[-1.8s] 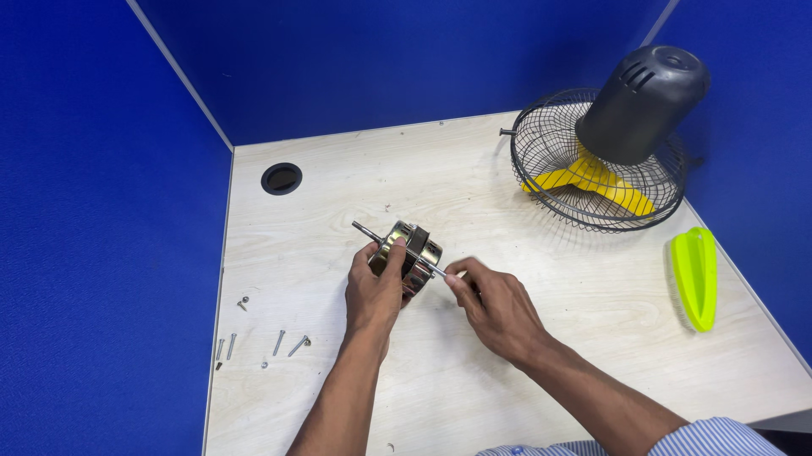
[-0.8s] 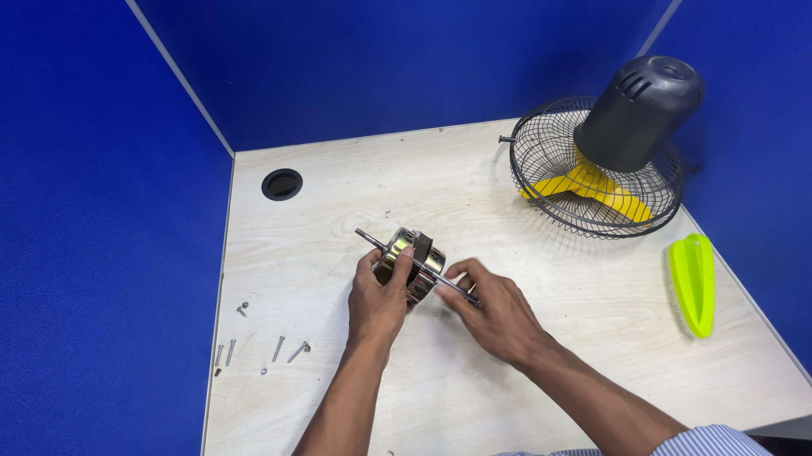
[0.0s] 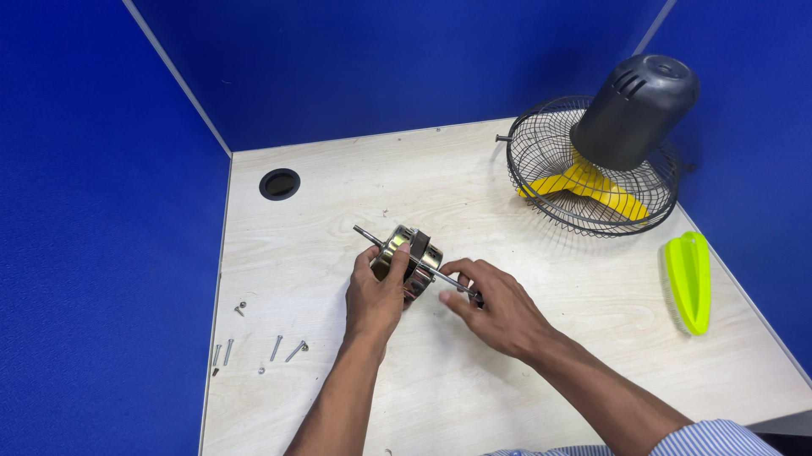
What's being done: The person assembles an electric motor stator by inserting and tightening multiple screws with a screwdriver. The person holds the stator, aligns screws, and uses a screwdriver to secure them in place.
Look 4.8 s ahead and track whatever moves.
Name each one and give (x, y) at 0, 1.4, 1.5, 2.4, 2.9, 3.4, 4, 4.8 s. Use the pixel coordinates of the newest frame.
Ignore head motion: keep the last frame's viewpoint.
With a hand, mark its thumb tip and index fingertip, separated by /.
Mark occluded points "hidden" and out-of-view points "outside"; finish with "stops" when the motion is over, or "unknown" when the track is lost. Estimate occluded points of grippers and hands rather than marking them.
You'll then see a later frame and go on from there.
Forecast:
black-handled screwdriver: (480, 299) (484, 320) (485, 316) (510, 293) (517, 295) (509, 294) stops
long silver screw: (294, 351) (294, 351) (294, 351) (294, 351) (294, 351) (294, 351) (307, 328) (436, 288)
left hand: (405, 246)/(381, 254) (406, 244)/(381, 246) (405, 242)/(382, 248) (404, 228)/(407, 273) (307, 340)/(293, 342) (283, 380)/(264, 363) (313, 343)/(308, 334) (424, 300)/(419, 286)
right hand: (451, 300)/(452, 287) (450, 288)/(439, 303) (449, 286)/(437, 296) (489, 285)/(481, 281) (493, 294)/(491, 278) (485, 303)/(483, 284) (471, 297)/(470, 282) (451, 286)/(447, 283)

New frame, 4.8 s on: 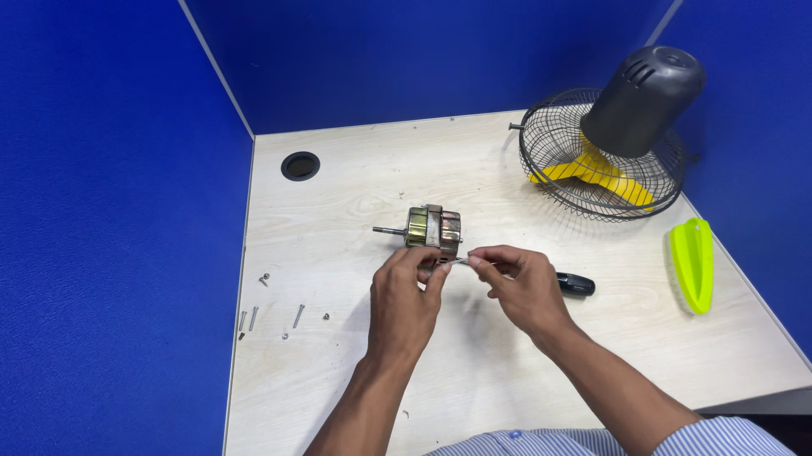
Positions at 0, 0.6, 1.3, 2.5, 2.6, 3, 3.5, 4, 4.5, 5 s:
long silver screw: (458, 261) (454, 248) (448, 247) (443, 252) (442, 252) (442, 251) (439, 253) (440, 249) stops
small silver nut: (285, 336) (285, 336) (285, 336) (285, 336) (285, 336) (285, 336) (410, 257) (428, 249) stops
left hand: (447, 270)/(442, 258) (441, 264)/(430, 246) (446, 260)/(439, 252) (301, 362)/(280, 349) (303, 361)/(280, 349) (292, 343)/(287, 335) (409, 264)/(394, 245) (429, 255)/(407, 233) (430, 254)/(398, 232) (423, 252)/(407, 237)
right hand: (472, 261)/(468, 259) (464, 250)/(467, 250) (457, 251)/(457, 251) (450, 256)/(453, 258) (448, 255)/(452, 258) (448, 256)/(451, 258) (445, 256)/(450, 260) (446, 252)/(450, 258) stops

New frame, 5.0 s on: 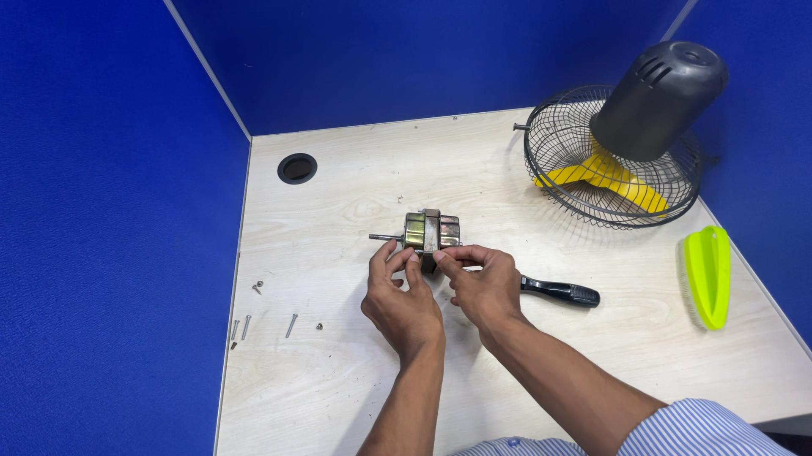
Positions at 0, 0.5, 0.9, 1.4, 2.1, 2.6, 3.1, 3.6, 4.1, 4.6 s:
black-handled screwdriver: (523, 284) (523, 284) (523, 284) (523, 284) (523, 284) (523, 284) (524, 281) (578, 274) (579, 295) (554, 291)
left hand: (412, 261)/(396, 245) (416, 261)/(403, 248) (412, 260)/(405, 242) (412, 255)/(403, 257) (416, 258)/(403, 260) (428, 256)/(406, 252) (437, 262)/(410, 251) (440, 260)/(413, 250) (438, 259)/(414, 251) (432, 257)/(412, 247)
right hand: (434, 258)/(439, 260) (434, 259)/(440, 261) (435, 257)/(439, 260) (435, 257)/(440, 260) (435, 258)/(439, 260) (443, 258)/(443, 255) (512, 263)/(510, 256) (543, 310)/(534, 288) (541, 300)/(535, 293) (514, 270)/(504, 263)

